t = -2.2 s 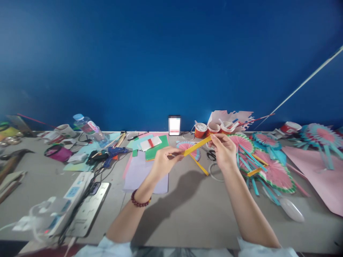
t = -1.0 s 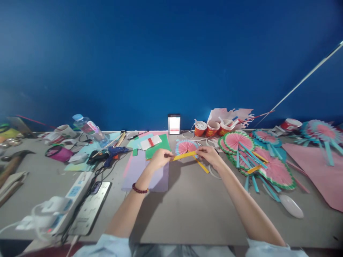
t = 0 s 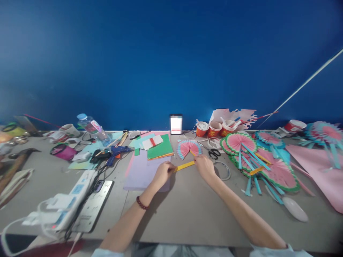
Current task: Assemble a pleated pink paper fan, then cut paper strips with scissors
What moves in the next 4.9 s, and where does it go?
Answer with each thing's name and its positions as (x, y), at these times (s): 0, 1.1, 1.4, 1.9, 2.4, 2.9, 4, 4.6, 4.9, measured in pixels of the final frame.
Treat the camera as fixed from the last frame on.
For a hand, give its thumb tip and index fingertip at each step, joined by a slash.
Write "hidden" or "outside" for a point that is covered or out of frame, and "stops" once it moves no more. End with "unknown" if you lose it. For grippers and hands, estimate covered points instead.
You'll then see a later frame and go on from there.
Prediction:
left hand: (175, 169)/(178, 171) (179, 175)/(184, 170) (181, 177)/(184, 170) (181, 179)/(184, 173) (182, 178)/(184, 172) (179, 177)/(182, 172) (176, 181)/(179, 174) (179, 172)/(180, 171) (178, 170)/(179, 169)
right hand: (198, 161)/(194, 163) (184, 167)/(185, 161) (182, 167)/(185, 162) (195, 167)/(196, 166) (186, 177)/(181, 168) (192, 173)/(187, 166) (197, 172)/(192, 165) stops

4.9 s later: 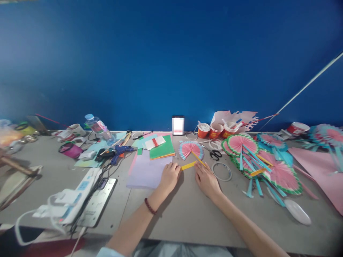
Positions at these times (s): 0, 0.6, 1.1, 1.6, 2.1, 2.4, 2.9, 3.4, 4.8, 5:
folded yellow paper strip: (186, 167) (188, 168) (190, 173) (189, 174) (189, 175) (189, 178) (190, 176) (185, 171) (183, 164) (182, 169)
left hand: (179, 170)/(180, 169) (180, 171)/(182, 172) (186, 174)/(191, 173) (187, 172)/(187, 175) (185, 168)/(182, 175) (182, 165)/(180, 178) (190, 176)/(187, 178) (182, 166)/(180, 172) (173, 159)/(173, 160) (183, 167)/(181, 167)
right hand: (198, 173)/(193, 165) (198, 171)/(192, 164) (195, 173)/(191, 174) (188, 176)/(189, 182) (187, 177)/(187, 183) (186, 179)/(187, 185) (187, 177)/(189, 183) (188, 176)/(187, 180) (195, 170)/(191, 174) (195, 172)/(191, 173)

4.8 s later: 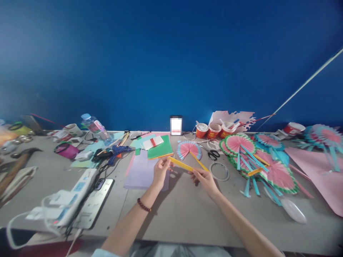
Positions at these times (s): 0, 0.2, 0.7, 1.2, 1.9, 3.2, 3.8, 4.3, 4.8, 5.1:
folded yellow paper strip: (181, 164) (180, 168) (181, 170) (184, 169) (188, 174) (187, 173) (187, 173) (188, 173) stops
left hand: (171, 159)/(171, 160) (180, 167)/(179, 167) (180, 167)/(180, 166) (173, 166)/(176, 165) (185, 177)/(190, 176) (184, 173)/(188, 174) (184, 173)/(188, 173) (184, 174)/(187, 175) stops
right hand: (193, 170)/(189, 174) (192, 172)/(188, 172) (192, 172)/(188, 170) (196, 171)/(193, 169) (191, 173)/(187, 173) (192, 171)/(193, 167) (192, 171)/(191, 173) (192, 170)/(191, 174) (190, 174)/(190, 174) (189, 175)/(188, 176)

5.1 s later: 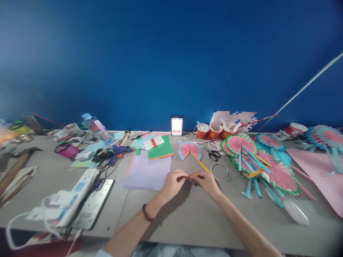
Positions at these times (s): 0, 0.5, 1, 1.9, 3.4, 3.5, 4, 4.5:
left hand: (185, 177)/(190, 178) (186, 176)/(187, 178) (185, 177)/(187, 180) (184, 175)/(184, 178) (184, 176)/(186, 174) (182, 174)/(185, 171) (183, 173)/(182, 172) (189, 179)/(186, 169)
right hand: (190, 176)/(189, 177) (189, 176)/(189, 178) (189, 178)/(188, 180) (190, 176)/(188, 177) (189, 178)/(188, 182) (189, 178)/(189, 182) (189, 180)/(189, 183) (188, 182)/(190, 187)

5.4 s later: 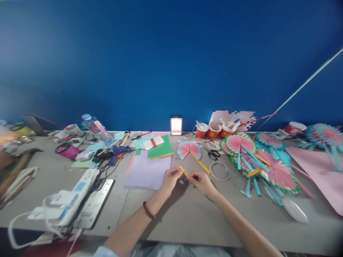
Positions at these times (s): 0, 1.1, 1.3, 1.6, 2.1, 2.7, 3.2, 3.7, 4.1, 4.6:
folded yellow paper strip: (189, 178) (195, 189) (196, 187) (193, 185) (189, 181) (186, 177) (181, 178) (180, 183) (173, 185) (172, 183)
thin white tape roll: (220, 171) (220, 171) (220, 171) (220, 171) (220, 171) (220, 171) (220, 171) (219, 171) (223, 166) (230, 162)
left hand: (184, 170)/(185, 173) (188, 174)/(186, 179) (185, 172)/(186, 175) (183, 168)/(182, 172) (178, 165)/(178, 168) (176, 164)/(176, 166) (174, 161)/(174, 164) (175, 164)/(177, 166) (179, 166)/(180, 169) (178, 165)/(178, 168)
right hand: (186, 177)/(189, 183) (185, 178)/(188, 185) (185, 179)/(187, 184) (185, 179)/(184, 183) (185, 178)/(186, 183) (186, 179)/(186, 183) (204, 171)/(199, 168) (222, 179)/(219, 178) (229, 171)/(230, 170) (240, 158)/(238, 163)

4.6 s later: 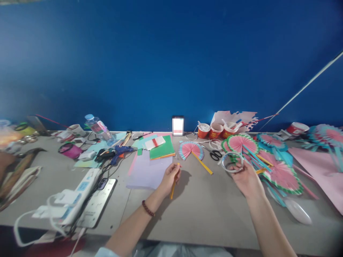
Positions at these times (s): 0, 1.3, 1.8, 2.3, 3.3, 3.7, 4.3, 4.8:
folded yellow paper strip: (174, 183) (171, 172) (173, 175) (173, 174) (172, 171) (172, 173) stops
thin white tape roll: (233, 162) (187, 165) (191, 170) (189, 170) (185, 170) stops
left hand: (180, 165)/(180, 169) (182, 170)/(181, 164) stops
right hand: (243, 159)/(240, 164) (189, 177)/(186, 178) (191, 175)/(187, 168) (189, 174)/(188, 165) (186, 174)/(184, 177) stops

